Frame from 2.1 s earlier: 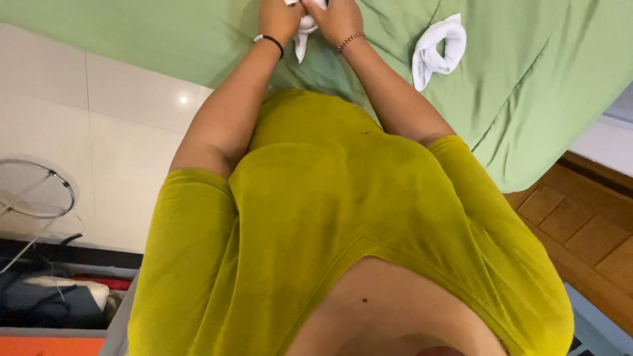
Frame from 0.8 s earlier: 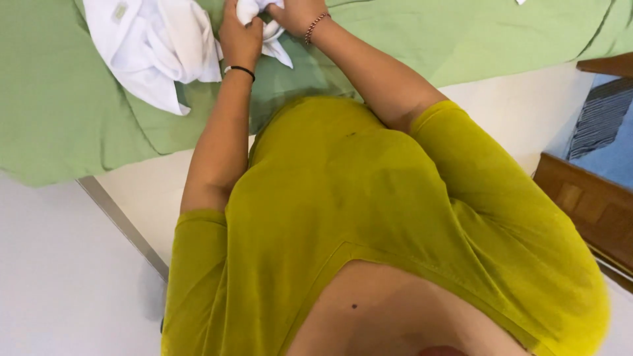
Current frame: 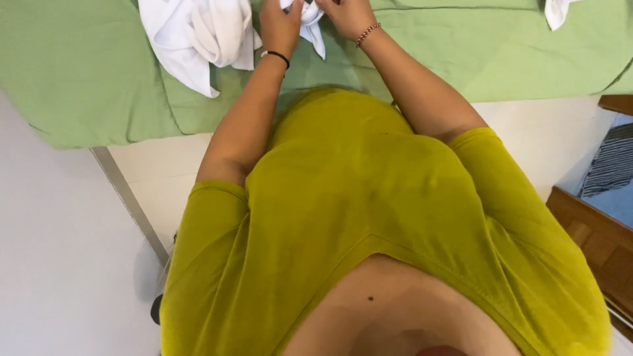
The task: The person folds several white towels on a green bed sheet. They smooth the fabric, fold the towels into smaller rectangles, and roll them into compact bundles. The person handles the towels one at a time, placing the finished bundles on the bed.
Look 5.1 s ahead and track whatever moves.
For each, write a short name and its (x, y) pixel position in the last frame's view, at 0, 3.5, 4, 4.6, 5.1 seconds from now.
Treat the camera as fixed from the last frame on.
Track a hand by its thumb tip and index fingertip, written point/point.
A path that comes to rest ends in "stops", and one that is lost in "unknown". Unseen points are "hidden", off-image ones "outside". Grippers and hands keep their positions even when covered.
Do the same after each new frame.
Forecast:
white towel rolled into a ring: (307, 12) (185, 47) stops
white towel with label: (168, 25) (307, 23) (311, 45) stops
left hand: outside (255, 44)/(256, 33) (264, 67)/(265, 61) (261, 61)/(258, 58) (263, 61)/(258, 59)
right hand: (319, 1)/(328, 5) (389, 21)/(386, 12) (376, 47)/(373, 42) (372, 45)/(373, 41) (367, 40)/(374, 40)

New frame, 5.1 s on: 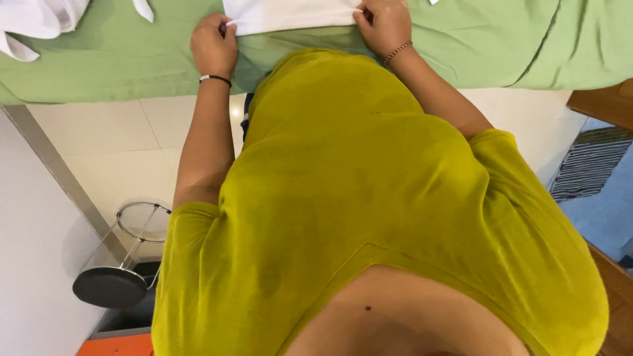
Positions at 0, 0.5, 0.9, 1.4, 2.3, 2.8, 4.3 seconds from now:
white towel with label: (293, 14) (293, 14) (287, 7) (288, 7) (292, 11) (294, 8) outside
left hand: (234, 26)/(228, 22) (237, 28)/(224, 6) (222, 25)/(228, 5) (224, 29)/(223, 16) (226, 25)/(225, 17) (232, 17)/(225, 13) (229, 18)/(226, 6)
right hand: (354, 13)/(361, 14) (350, 17)/(364, 6) (362, 5)/outside (361, 0)/outside (359, 7)/(366, 1) (357, 5)/(369, 1) outside

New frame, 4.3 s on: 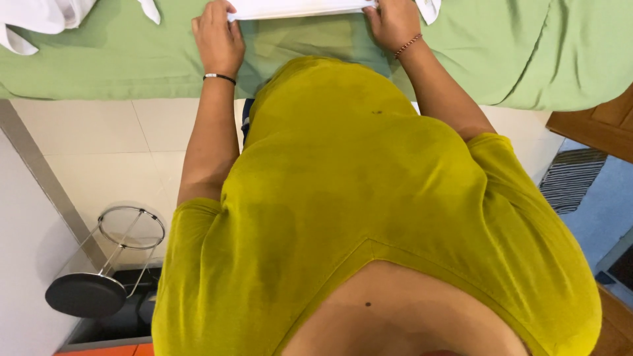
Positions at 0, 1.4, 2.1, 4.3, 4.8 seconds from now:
left hand: (232, 22)/(231, 11) (242, 15)/(229, 8) (248, 13)/(234, 4) stops

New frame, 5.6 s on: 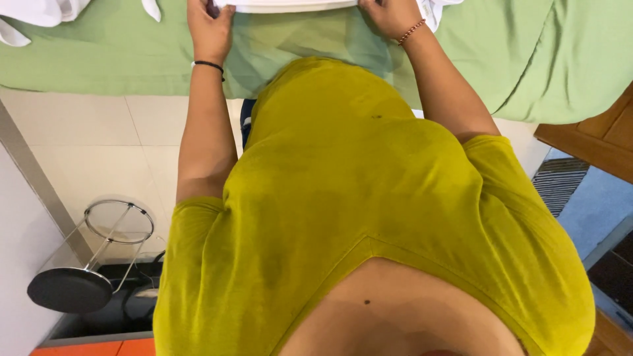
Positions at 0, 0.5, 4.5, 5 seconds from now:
white towel with label: (295, 5) (299, 5) (308, 5) (308, 4)
left hand: (233, 4)/outside (233, 5)/(228, 6) (307, 5)/outside unknown
right hand: (361, 3)/(373, 2) (365, 4)/(378, 4) (309, 9)/outside unknown

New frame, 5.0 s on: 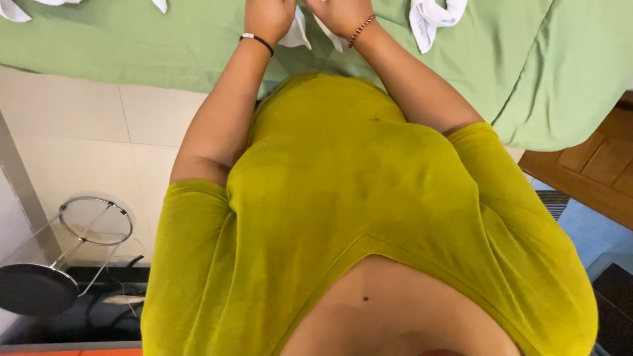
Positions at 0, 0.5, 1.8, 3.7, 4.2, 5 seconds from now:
white towel rolled into a ring: (436, 14) (436, 14) (436, 14) (403, 3) (411, 2) (425, 1)
white towel with label: (306, 16) (306, 15) (347, 30) outside outside outside

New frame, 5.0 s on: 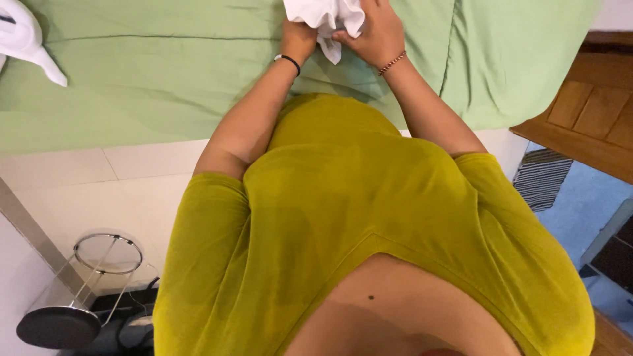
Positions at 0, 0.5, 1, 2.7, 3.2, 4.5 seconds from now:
white towel rolled into a ring: (331, 42) (317, 43) (383, 6) (383, 6) (383, 6) hidden
white towel with label: (324, 13) (321, 10) outside outside outside hidden
left hand: (319, 18)/(317, 12) (307, 21)/outside (253, 62)/(226, 18) (149, 63)/(109, 29) outside unknown
right hand: (335, 33)/outside (333, 29)/outside (331, 58)/(347, 18) unknown

